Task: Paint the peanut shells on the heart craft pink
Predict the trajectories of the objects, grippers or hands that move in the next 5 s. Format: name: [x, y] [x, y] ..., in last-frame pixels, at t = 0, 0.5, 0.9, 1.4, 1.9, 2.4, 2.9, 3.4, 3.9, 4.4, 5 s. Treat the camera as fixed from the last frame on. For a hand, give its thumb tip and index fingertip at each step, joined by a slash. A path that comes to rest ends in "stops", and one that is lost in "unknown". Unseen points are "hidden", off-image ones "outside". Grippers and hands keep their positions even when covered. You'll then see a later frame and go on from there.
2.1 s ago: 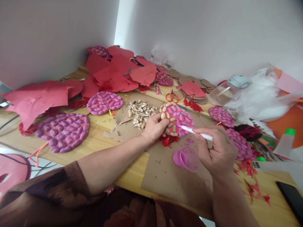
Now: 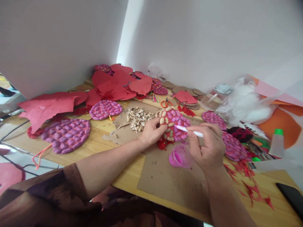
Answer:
white paint brush pen: [189, 131] [193, 132] [188, 134] [190, 135] [195, 131] [198, 132] [199, 130] [191, 131] [191, 130] [201, 129] [198, 130]
right hand: [190, 132]/[188, 130] [193, 133]/[191, 131] [189, 133]/[188, 132] [190, 133]/[189, 134] [193, 131]/[192, 130] [195, 130]/[198, 130] [197, 127]/[200, 126] [189, 131]/[189, 128] [190, 131]/[190, 129] [200, 128]/[198, 127] [196, 129]/[196, 127]

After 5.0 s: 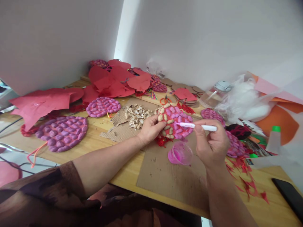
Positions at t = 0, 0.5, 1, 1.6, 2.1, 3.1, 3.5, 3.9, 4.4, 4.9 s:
heart craft with pink and unpainted peanut shells: [176, 121] [174, 120] [173, 119] [170, 113] [168, 112] [169, 110] [171, 113] [178, 117] [181, 118] [181, 118]
white paint brush pen: [197, 126] [195, 128] [194, 128] [199, 139] [184, 147] [180, 145] [196, 141] [196, 130] stops
left hand: [169, 122]/[165, 124] [168, 122]/[165, 124] [168, 122]/[163, 124] [165, 120]/[162, 114] [165, 120]/[160, 115] [166, 119]/[163, 118] [169, 120]/[164, 119] [174, 127]/[169, 123] [176, 130]/[172, 124] [177, 127]/[171, 120]
right hand: [195, 126]/[195, 124] [191, 128]/[191, 125] [191, 128]/[191, 126] [201, 135]/[197, 138] [182, 146]/[182, 149] [177, 144]/[177, 146] [197, 137]/[195, 140] [199, 132]/[196, 128] [196, 132]/[195, 128] [195, 133]/[194, 128]

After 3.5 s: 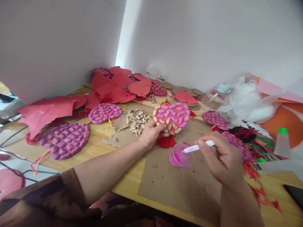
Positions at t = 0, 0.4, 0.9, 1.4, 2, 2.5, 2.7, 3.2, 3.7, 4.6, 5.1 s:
heart craft with pink and unpainted peanut shells: [171, 117] [179, 122] [182, 122] [181, 122] [183, 122] [182, 122] [181, 122] [180, 122] [179, 122] [179, 124] [180, 125]
white paint brush pen: [198, 147] [197, 135] [196, 135] [196, 134] [194, 135] [194, 135] [193, 135] [196, 134] [193, 136] [194, 136] [197, 133]
left hand: [170, 125]/[165, 123] [176, 132]/[170, 128] [178, 135]/[173, 128] [178, 132]/[172, 124] [181, 135]/[174, 127] [180, 137]/[173, 123] [180, 137]/[173, 123] [179, 136]/[171, 127] stops
right hand: [199, 142]/[197, 145] [201, 137]/[197, 133] [198, 137]/[196, 133] [197, 138]/[195, 133] [195, 138]/[194, 133] [194, 139]/[193, 134] [194, 139]/[193, 134] [198, 136]/[196, 133] [195, 137]/[193, 135] [197, 136]/[194, 135] [199, 134]/[196, 133]

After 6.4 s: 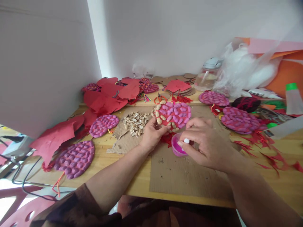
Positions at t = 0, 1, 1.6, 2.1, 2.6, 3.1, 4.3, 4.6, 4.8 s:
white paint brush pen: [185, 143] [190, 120] [187, 122] [193, 119] [186, 123] [190, 121] [191, 119] stops
right hand: [182, 141]/[185, 148] [193, 121]/[190, 117] [190, 123]/[186, 120] [193, 120]/[189, 117] [187, 123]/[186, 123] [189, 121]/[187, 120] [193, 118]/[191, 117] stops

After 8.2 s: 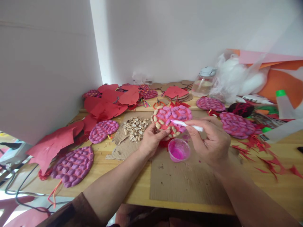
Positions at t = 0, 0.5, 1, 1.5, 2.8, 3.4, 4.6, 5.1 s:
white paint brush pen: [187, 125] [186, 125] [188, 124] [186, 126] [181, 145] [196, 123] [186, 126] [185, 127]
right hand: [187, 126]/[185, 124] [187, 125]/[185, 123] [189, 124]/[186, 123] [187, 125]/[185, 125] [176, 144]/[178, 148] [199, 118]/[195, 120] [189, 126]/[186, 125] [185, 128]/[183, 127]

